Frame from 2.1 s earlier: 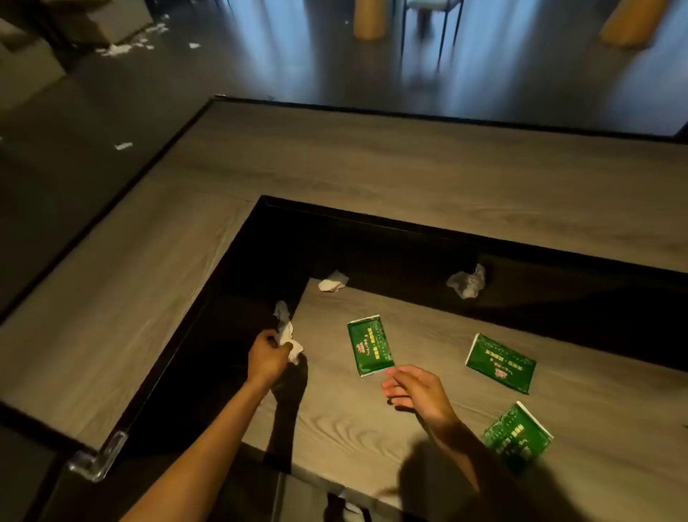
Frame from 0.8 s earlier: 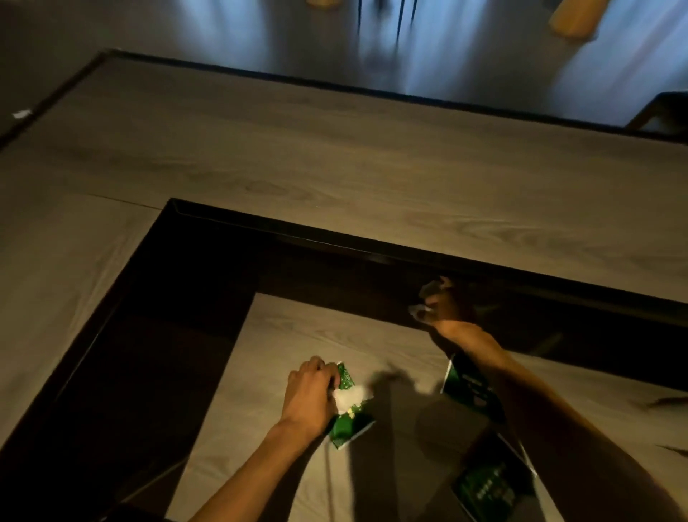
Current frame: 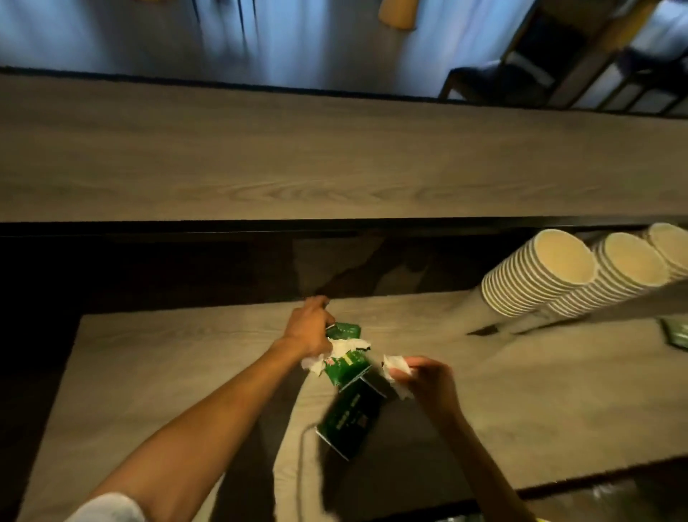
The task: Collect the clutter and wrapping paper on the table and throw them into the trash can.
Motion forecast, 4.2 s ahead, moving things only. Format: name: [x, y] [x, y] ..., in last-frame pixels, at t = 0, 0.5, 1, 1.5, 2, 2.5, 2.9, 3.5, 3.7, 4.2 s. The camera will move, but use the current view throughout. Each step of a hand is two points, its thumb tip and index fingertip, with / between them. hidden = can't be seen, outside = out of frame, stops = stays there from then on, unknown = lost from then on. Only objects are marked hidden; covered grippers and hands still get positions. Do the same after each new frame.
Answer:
long crumpled white tissue: [335, 353] [305, 350] [335, 399] hidden hidden hidden hidden hidden hidden hidden
small crumpled white tissue: [397, 371] [357, 424] [369, 369] [470, 472] outside outside outside outside stops
green wrapper packet: [346, 367] [297, 338] hidden hidden hidden hidden hidden hidden hidden hidden
green wrapper packet: [344, 333] [323, 346] hidden hidden hidden hidden hidden hidden hidden hidden
green wrapper packet: [350, 418] [339, 427] [326, 363] [424, 469] outside outside outside outside stops
left hand: [331, 351]/[335, 327] [298, 349]/[291, 330] [332, 361]/[334, 354] [445, 449]/[447, 455] outside outside outside outside outside outside
right hand: [389, 371]/[395, 377] [354, 425]/[362, 416] [352, 366]/[366, 354] [454, 468]/[477, 461] outside outside outside outside outside outside

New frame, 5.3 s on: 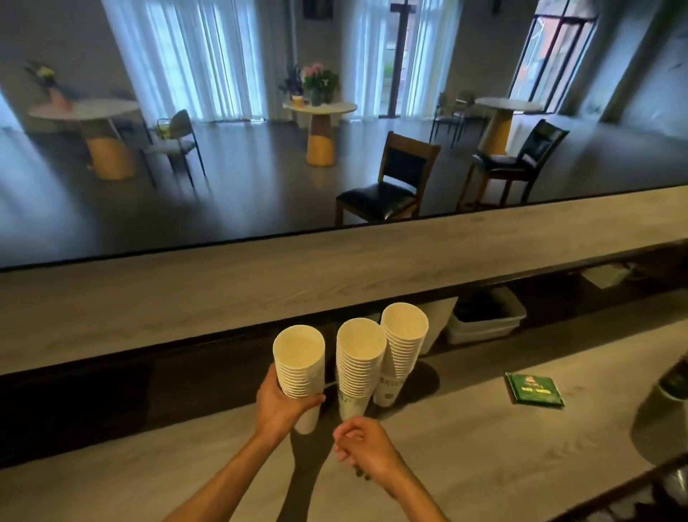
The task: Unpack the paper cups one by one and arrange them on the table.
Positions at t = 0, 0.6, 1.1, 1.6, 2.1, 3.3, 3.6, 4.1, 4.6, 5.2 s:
stack of white paper cups: [301, 375] [128, 393] outside outside outside outside outside outside outside outside
left hand: [326, 402]/[290, 361] [151, 414]/[106, 379] outside outside outside outside outside outside outside outside
right hand: [339, 442]/[334, 442] [192, 458]/[194, 384] outside outside outside outside outside outside outside outside

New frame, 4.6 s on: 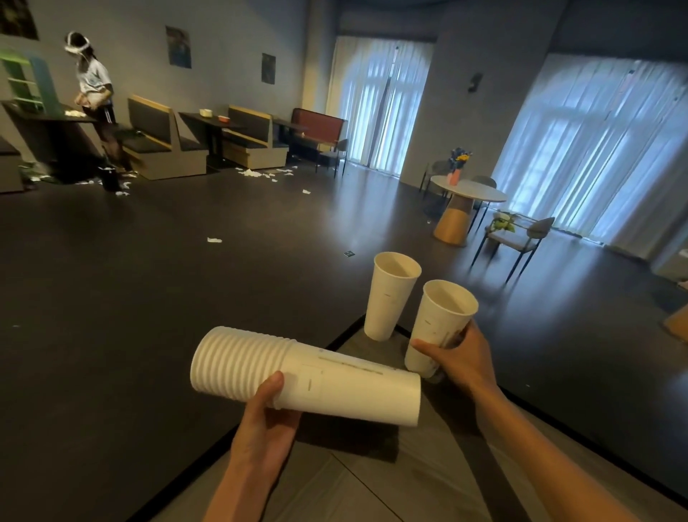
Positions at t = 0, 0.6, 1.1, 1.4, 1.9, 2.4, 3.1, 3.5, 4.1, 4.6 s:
stack of white paper cups: [304, 379] [345, 393] [407, 414] [363, 375] [383, 378] [553, 460] [486, 369] [498, 396] outside [625, 417]
white paper cup: hidden hidden [496, 471] [513, 405] [506, 355] [514, 350] stops
white paper cup: hidden hidden hidden hidden hidden hidden [671, 443] [625, 402] outside outside
left hand: [286, 375]/[284, 356] [337, 382]/[323, 362] [419, 404]/[369, 374] [359, 352]/[338, 349] [393, 345]/[351, 336] [555, 434]/[498, 398] [505, 358]/[444, 338] [505, 383]/[455, 354] outside/[642, 413] outside/[549, 362]
right hand: [414, 344]/[450, 312] [436, 373]/[441, 381] [480, 507]/[468, 432] [491, 452]/[503, 387] [467, 388]/[495, 352] [573, 428]/[534, 447] [572, 442]/[610, 395] [541, 410]/[582, 372] outside outside

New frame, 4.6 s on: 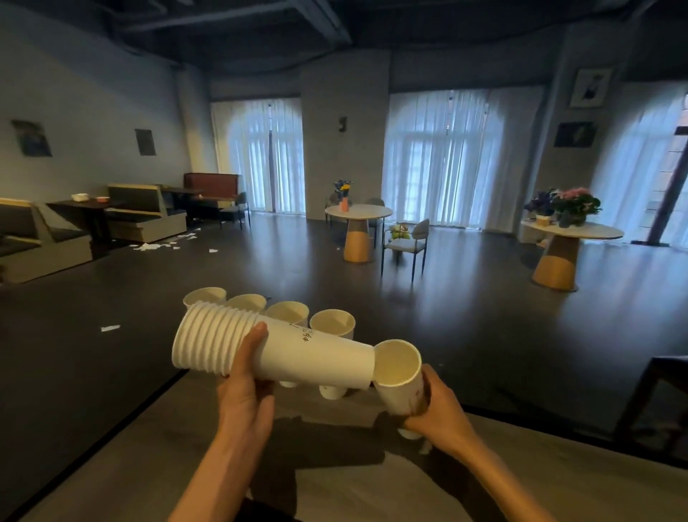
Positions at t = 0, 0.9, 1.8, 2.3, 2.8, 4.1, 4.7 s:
stack of white paper cups: [273, 348] [397, 408] [335, 342] [411, 380] [546, 446] [604, 442] [562, 347]
white paper cup: [399, 384] [383, 357] stops
white paper cup: hidden hidden [459, 393] [467, 372] stops
left hand: [267, 334]/[248, 331] [388, 383]/[367, 360] [330, 325]/[296, 312] [406, 359]/[377, 325] [571, 414]/[501, 365] [635, 407]/[559, 368] [605, 327]/[494, 294]
right hand: [387, 423]/[400, 369] [428, 389]/[422, 402] [426, 422]/[449, 377] [446, 427]/[470, 390] [576, 487]/[534, 451] [640, 423]/[594, 461] [597, 480]/[622, 430]

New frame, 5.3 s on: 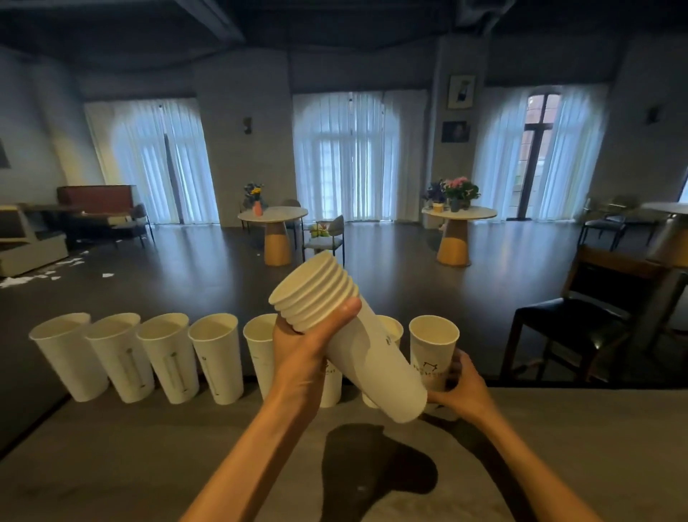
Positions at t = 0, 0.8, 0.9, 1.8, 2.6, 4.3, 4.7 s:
stack of white paper cups: [350, 336] [450, 461] [449, 475] [428, 338] [622, 349] [586, 279] [671, 318]
white paper cup: hidden hidden hidden [496, 367] [490, 345] stops
left hand: [359, 310]/[322, 286] [437, 404]/[418, 354] [439, 426]/[419, 365] [428, 311]/[382, 284] [643, 301]/[571, 285] [607, 230]/[522, 224] outside/[610, 259]
right hand: [417, 396]/[445, 352] [454, 491]/[458, 467] outside/[460, 474] [475, 396]/[494, 352] [653, 360]/[585, 364] [528, 389]/[537, 355] [626, 350]/[626, 349]

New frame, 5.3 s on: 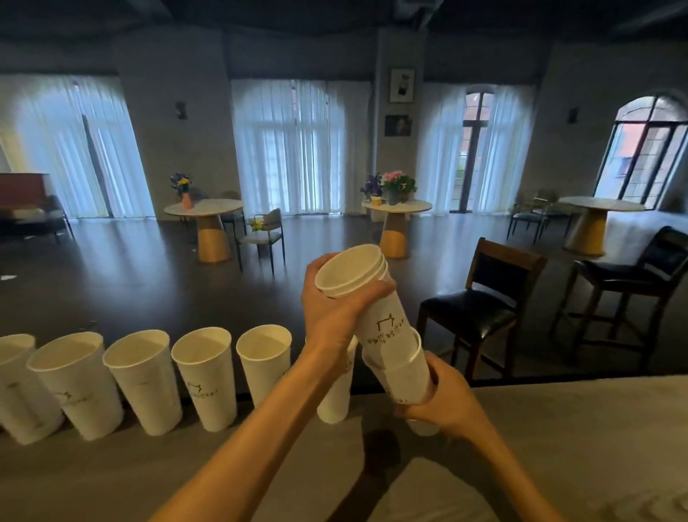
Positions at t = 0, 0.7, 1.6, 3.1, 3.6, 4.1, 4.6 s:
stack of white paper cups: [371, 301] [383, 298] [437, 274] [571, 358] hidden hidden hidden
white paper cup: hidden hidden [454, 380] [471, 371] stops
white paper cup: hidden hidden hidden hidden [571, 361] [572, 371] [539, 362]
white paper cup: hidden hidden hidden hidden [541, 313] [507, 353] [489, 369]
left hand: [396, 282]/[344, 254] [388, 260]/[349, 232] [456, 227]/[398, 204] [584, 280]/[555, 292] [561, 271]/[539, 274] [550, 330]/[534, 294] [524, 360]/[517, 317]
right hand: [390, 413]/[405, 357] [406, 400]/[419, 361] [427, 398]/[456, 364] [555, 375]/[559, 349] [556, 391]/[572, 348] [539, 382]/[573, 360] [518, 394]/[540, 361]

